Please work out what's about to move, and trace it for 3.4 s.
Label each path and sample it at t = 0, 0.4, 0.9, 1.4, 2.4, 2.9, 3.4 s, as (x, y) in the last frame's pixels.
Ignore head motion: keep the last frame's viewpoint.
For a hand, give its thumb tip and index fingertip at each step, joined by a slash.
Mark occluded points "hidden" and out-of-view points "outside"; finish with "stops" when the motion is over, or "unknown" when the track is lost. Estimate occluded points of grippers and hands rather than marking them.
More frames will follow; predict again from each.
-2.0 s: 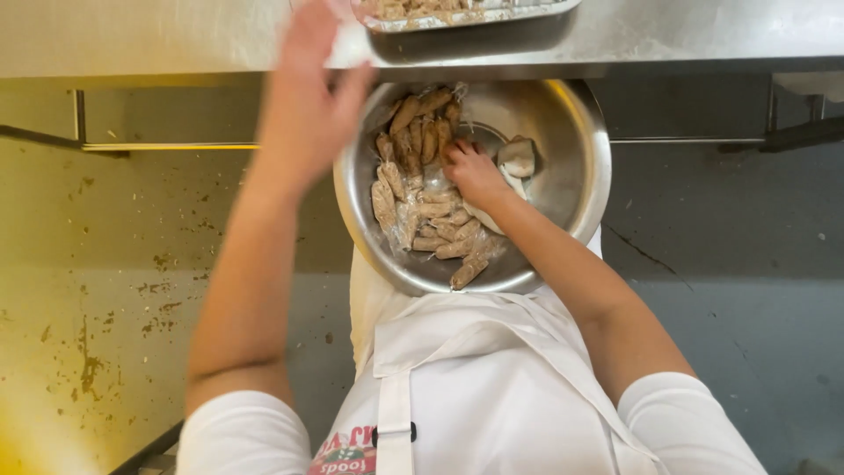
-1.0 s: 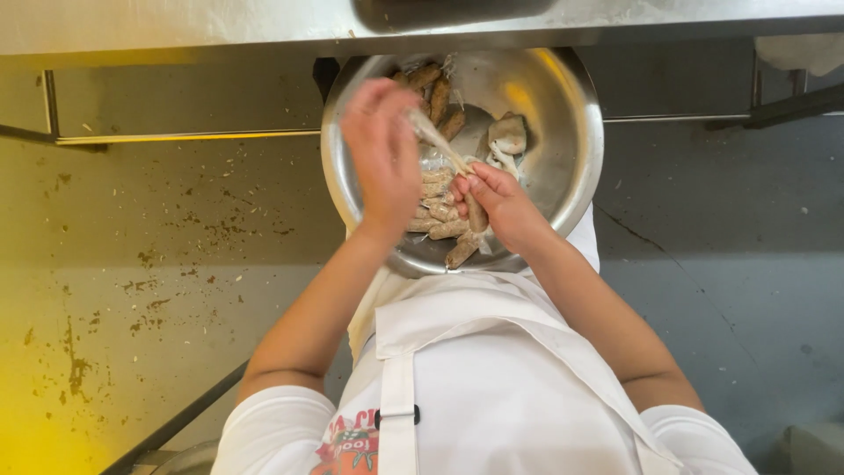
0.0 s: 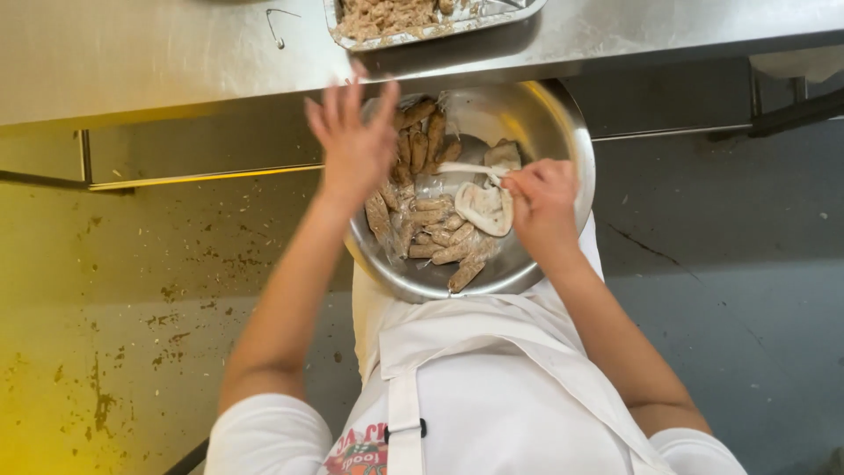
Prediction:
white cloth with colorful print: (488, 195) (488, 195) (488, 195) (488, 195) (498, 179) (485, 191) (451, 220)
plastic-wrapped sausage: (467, 203) (465, 191) (466, 198) (463, 208) (501, 220) (484, 224) hidden
left hand: (397, 125)/(398, 76) (451, 173)/(462, 190) (465, 196)/(463, 192) (467, 210)/(467, 199) (501, 196)/(499, 195) (491, 236)/(485, 196) (381, 148)/(388, 121)
right hand: (507, 181)/(501, 184) (478, 168)/(473, 168) (471, 192)/(470, 185) (469, 201)/(473, 188) (512, 205)/(506, 204) (505, 193)/(497, 184) (431, 187)/(435, 180)

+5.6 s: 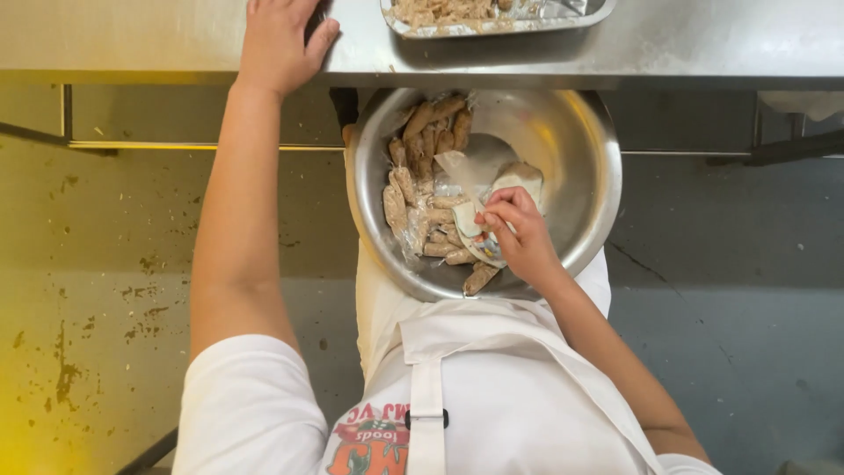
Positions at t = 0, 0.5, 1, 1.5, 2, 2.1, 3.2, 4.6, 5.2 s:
white cloth with colorful print: (483, 222) (483, 222) (483, 222) (483, 222) (483, 222) (483, 222) (483, 222) (522, 209) (475, 228)
plastic-wrapped sausage: (485, 218) (493, 189) (493, 193) (496, 191) (525, 173) (521, 184) (494, 228) (529, 236) hidden
right hand: (487, 215)/(477, 220) (510, 169)/(500, 174) (517, 169)/(509, 169) (493, 176)/(488, 181) (552, 155)/(549, 169) (526, 173)/(531, 185) (511, 203)/(513, 195) (532, 206)/(522, 207) (481, 246)/(477, 251)

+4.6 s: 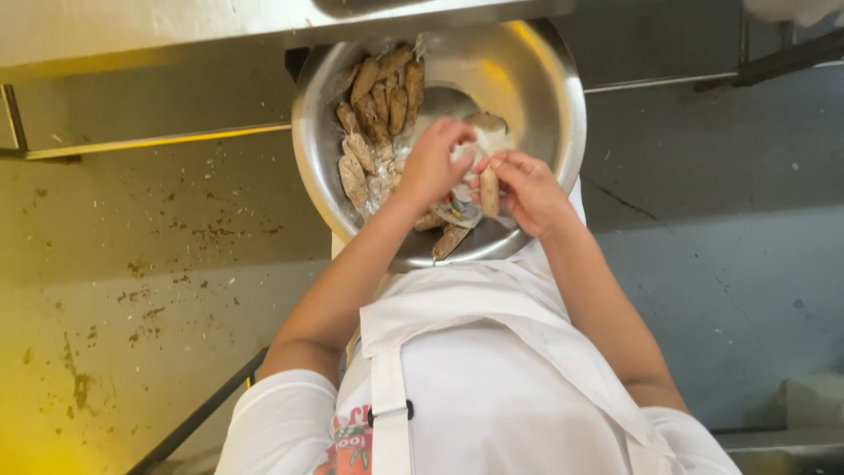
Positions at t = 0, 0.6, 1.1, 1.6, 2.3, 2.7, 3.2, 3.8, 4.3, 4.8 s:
white cloth with colorful print: (470, 165) (422, 192) (366, 167) (367, 158) (410, 198) stops
plastic-wrapped sausage: hidden hidden hidden hidden (432, 225) (456, 209) hidden hidden (445, 194) hidden
left hand: (469, 159)/(471, 152) (414, 177)/(417, 167) (360, 150)/(368, 128) (412, 193)/(419, 181) (398, 125)/(411, 143) (393, 154)/(407, 138) (456, 186)/(459, 185) (423, 97)/(414, 44) (435, 158)/(446, 170) (450, 202)/(451, 201)
right hand: (489, 161)/(479, 163) (445, 210)/(441, 216) (416, 123)/(396, 111) (446, 151)/(450, 145) (429, 185)/(418, 195) (442, 173)/(443, 192) (481, 190)/(482, 203) (526, 160)/(517, 165) (458, 166)/(457, 167) (457, 199)/(456, 194)

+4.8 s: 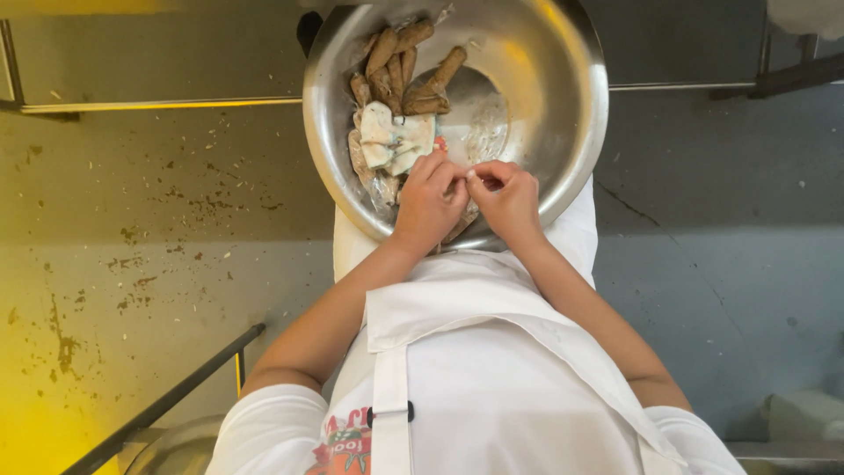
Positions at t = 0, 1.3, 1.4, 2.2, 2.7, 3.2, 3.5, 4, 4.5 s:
white cloth with colorful print: (400, 139) (461, 174) (458, 157) (396, 100) stops
plastic-wrapped sausage: hidden hidden hidden hidden (473, 152) (456, 190) (468, 184) hidden hidden
left hand: (464, 177)/(465, 176) (475, 144)/(476, 132) (457, 123)/(463, 119) outside (448, 124)/(455, 121) (429, 88)/(445, 116) (396, 78)/(404, 60) (448, 156)/(454, 153) unknown
right hand: (470, 177)/(470, 171) (483, 147)/(476, 156) (467, 142)/(462, 148) (441, 97)/(426, 76) (454, 145)/(461, 133) (450, 148)/(433, 162) (451, 146)/(452, 166) (478, 157)/(483, 172) (587, 105)/(569, 117)

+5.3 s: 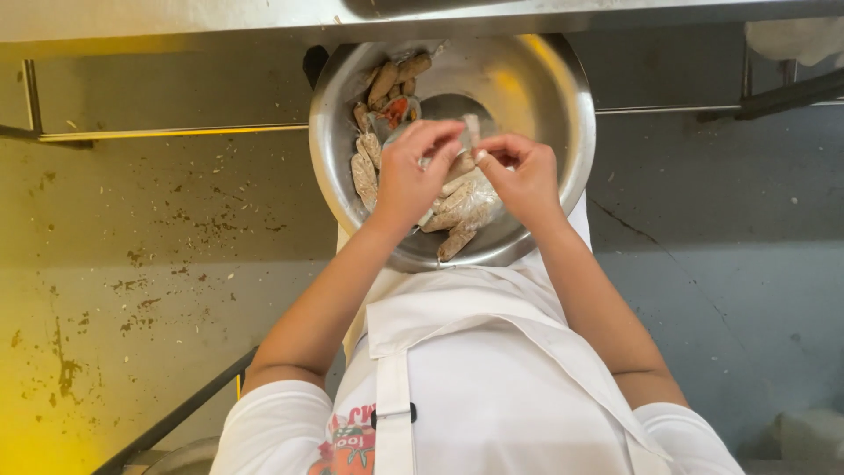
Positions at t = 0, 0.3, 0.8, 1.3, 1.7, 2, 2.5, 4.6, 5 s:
white cloth with colorful print: (396, 121) (396, 121) (396, 121) (396, 121) (439, 189) (399, 200) (381, 177) stops
plastic-wrapped sausage: (459, 165) (457, 188) (455, 220) (468, 205) hidden hidden hidden hidden hidden
plastic-wrapped sausage: hidden hidden hidden hidden hidden hidden hidden (566, 150) (453, 120)
left hand: (465, 148)/(467, 135) (455, 193)/(457, 187) (452, 209)/(451, 200) (453, 172)/(456, 165) (448, 179)/(443, 165) (386, 167)/(386, 162) (316, 71)/(304, 18) unknown
right hand: (473, 160)/(472, 149) (461, 192)/(461, 187) (454, 205)/(455, 195) (464, 184)/(452, 186) (455, 183)/(448, 183) (422, 207)/(419, 210) (413, 145)/(408, 141) (568, 132)/(550, 147) (481, 119)/(477, 122)

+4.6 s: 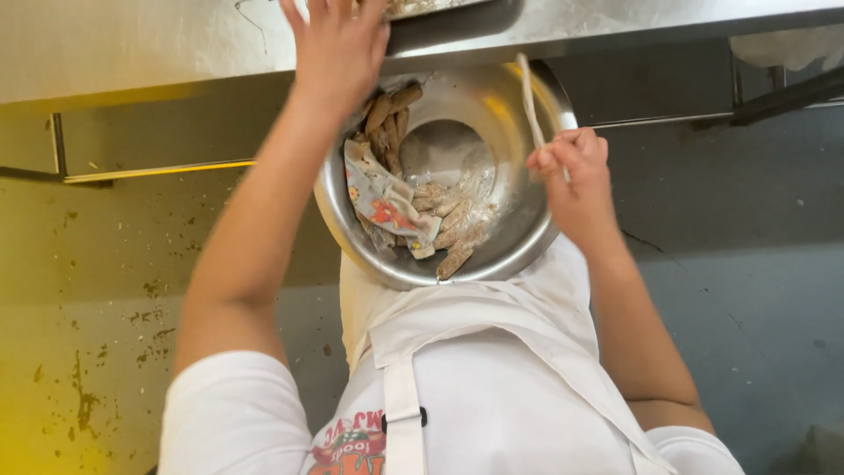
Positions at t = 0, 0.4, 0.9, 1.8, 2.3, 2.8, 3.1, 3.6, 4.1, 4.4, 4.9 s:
white cloth with colorful print: (384, 205) (384, 205) (384, 205) (384, 205) (428, 186) (400, 210) (379, 197) (396, 201) (394, 186) (373, 190) (373, 190)
plastic-wrapped sausage: (541, 169) (436, 146) (440, 173) (449, 219) hidden hidden hidden hidden hidden hidden hidden
plastic-wrapped sausage: hidden hidden hidden hidden hidden hidden hidden hidden (404, 147) (434, 205) (427, 234)
right hand: (540, 152)/(526, 167) (463, 144)/(460, 147) (451, 185)/(450, 181) (437, 200)/(426, 204) (436, 172)/(430, 181) (432, 204)/(425, 203) (402, 142)/(396, 125) (405, 144)/(407, 125) (431, 159)/(431, 156) (436, 185)/(426, 173) (432, 201)/(427, 209)

